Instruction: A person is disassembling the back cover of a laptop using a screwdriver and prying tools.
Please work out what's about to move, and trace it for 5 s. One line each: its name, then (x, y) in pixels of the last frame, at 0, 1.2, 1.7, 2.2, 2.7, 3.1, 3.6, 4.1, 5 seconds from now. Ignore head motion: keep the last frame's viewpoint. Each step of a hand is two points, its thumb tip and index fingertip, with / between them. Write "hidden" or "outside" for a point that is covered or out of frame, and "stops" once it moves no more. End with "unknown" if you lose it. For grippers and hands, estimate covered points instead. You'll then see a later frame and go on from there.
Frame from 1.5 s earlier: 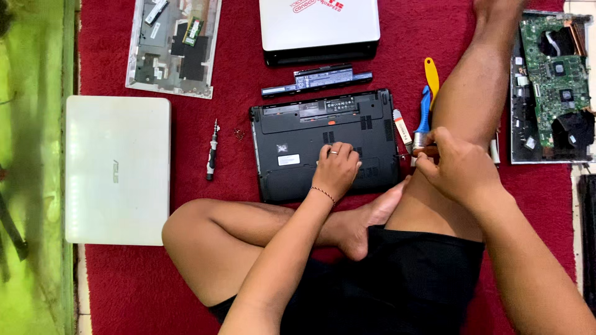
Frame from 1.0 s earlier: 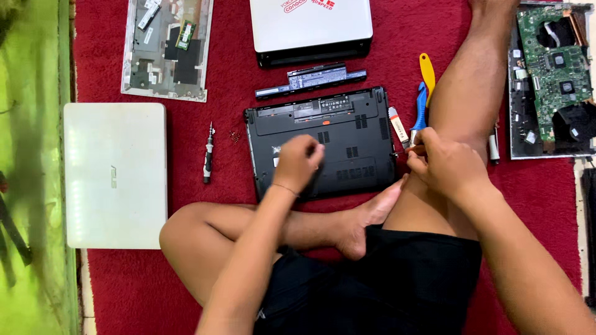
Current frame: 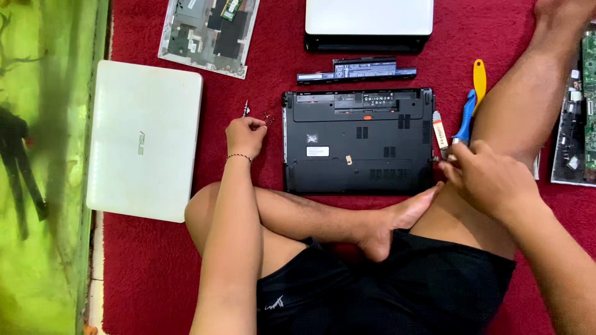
orange-handled screwdriver: (449, 157) (454, 155) (453, 154) (457, 154) (456, 155) (465, 158) (416, 156) (357, 144) (300, 162)
left hand: (263, 127)/(265, 125) (264, 130)/(267, 125) (262, 123)/(261, 119) (264, 120)/(264, 115) (275, 122)/(278, 116) (311, 141)/(315, 130) (351, 165)/(358, 148) (275, 115)/(278, 113) (267, 116)/(264, 116)
right hand: (442, 171)/(457, 155) (452, 162)/(460, 145) (454, 161)/(464, 146) (458, 158)/(463, 146) (454, 161)/(463, 146) (467, 167)/(480, 153) (432, 160)/(439, 150) (364, 154)/(369, 138) (299, 167)/(305, 158)

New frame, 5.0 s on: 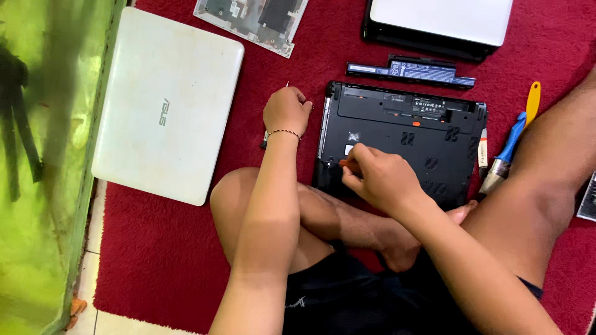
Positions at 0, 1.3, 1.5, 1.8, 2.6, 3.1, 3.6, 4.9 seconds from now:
left hand: (307, 105)/(303, 104) (302, 145)/(306, 138) (317, 159)/(318, 155) (310, 162)/(314, 161) (307, 162)/(310, 157) (309, 156)/(311, 154) (311, 159)/(316, 154) (322, 162)/(325, 155)
right hand: (345, 169)/(353, 160) (334, 165)/(322, 158) (331, 162)/(323, 156) (328, 168)/(319, 158) (325, 171)/(320, 163) (328, 170)/(316, 159) (332, 171)/(320, 158) (351, 156)/(355, 150)

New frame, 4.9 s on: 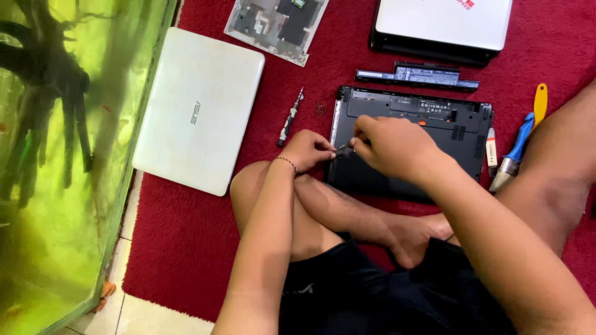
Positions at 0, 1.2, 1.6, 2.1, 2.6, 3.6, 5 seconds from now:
orange-handled screwdriver: (351, 144) (454, 148) (438, 167) (409, 183) (406, 177) (355, 182) hidden
left hand: (333, 157)/(336, 151) (327, 114)/(327, 107) (322, 114)/(317, 115) (341, 156)/(329, 158) (338, 147)/(330, 140) (326, 167)/(329, 168) (325, 167)/(328, 170)
right hand: (356, 142)/(361, 138) (453, 158)/(455, 153) (422, 183)/(438, 182) (415, 202)/(423, 185) (411, 198)/(419, 180) (356, 188)/(361, 183) (339, 186)/(337, 181)

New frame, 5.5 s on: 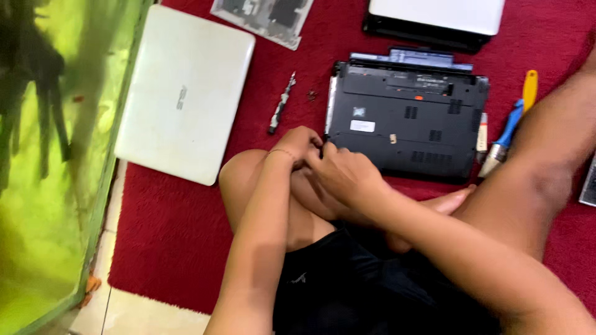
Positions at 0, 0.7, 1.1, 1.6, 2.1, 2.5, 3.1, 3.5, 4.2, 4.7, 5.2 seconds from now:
orange-handled screwdriver: hidden hidden hidden hidden hidden hidden hidden hidden (368, 151) (379, 157) (388, 153)
left hand: (317, 151)/(323, 151) (326, 174)/(324, 157) (319, 166)/(329, 155) (317, 164)/(323, 152) (320, 164)/(321, 151) (325, 168)/(329, 151) (320, 161)/(320, 154) (325, 166)/(324, 162) (327, 162)/(331, 158) (330, 166)/(334, 156) (327, 159)/(331, 155)
right hand: (324, 166)/(317, 155) (322, 183)/(323, 152) (322, 163)/(328, 152) (318, 157)/(327, 150) (323, 172)/(324, 144) (328, 163)/(320, 144) (331, 160)/(324, 142) (337, 165)/(322, 145) (372, 153)/(375, 142) (387, 159)/(389, 149) (397, 157)/(399, 146)

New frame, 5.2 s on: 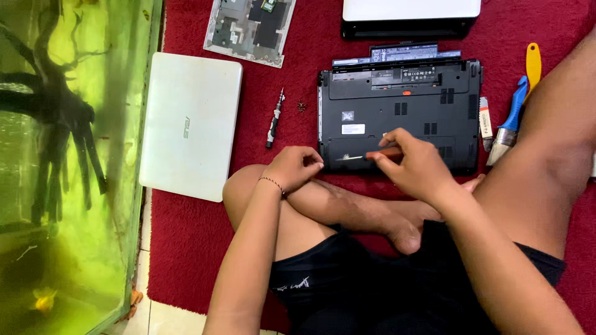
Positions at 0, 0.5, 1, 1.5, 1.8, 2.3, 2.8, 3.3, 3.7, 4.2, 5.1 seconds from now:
orange-handled screwdriver: (372, 155) (417, 162) (413, 171) (384, 169) (385, 172) hidden hidden hidden hidden hidden hidden
left hand: (319, 167)/(323, 163) (298, 115)/(297, 119) (301, 113)/(296, 115) (319, 122)/(317, 120) (359, 172)/(362, 155) (379, 175)/(384, 159) (367, 171)/(378, 160) (365, 169)/(376, 157) (363, 166)/(377, 154) (370, 172)/(377, 162) (367, 169)/(375, 158)
right hand: (380, 159)/(383, 147) (433, 167)/(436, 158) (419, 175)/(423, 169) (392, 183)/(390, 180) (387, 184)/(388, 184) (398, 175)/(385, 175) (394, 174)/(405, 173) (398, 173)/(396, 171) (393, 179)/(392, 183) (390, 178)/(383, 166) (402, 175)/(404, 174)

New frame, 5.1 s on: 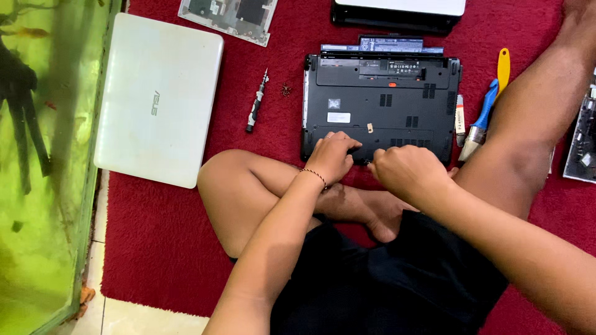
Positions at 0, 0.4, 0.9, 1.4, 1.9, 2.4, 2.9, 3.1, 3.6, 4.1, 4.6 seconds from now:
right hand: (386, 164)/(388, 163) (383, 167)/(374, 165) (377, 161)/(375, 162) (376, 163)/(376, 167) (368, 163)/(368, 153) (377, 163)/(373, 162) (379, 164)/(378, 164) (379, 165)/(381, 169) (379, 158)/(369, 161) (378, 165)/(356, 154) (369, 157)/(360, 138)

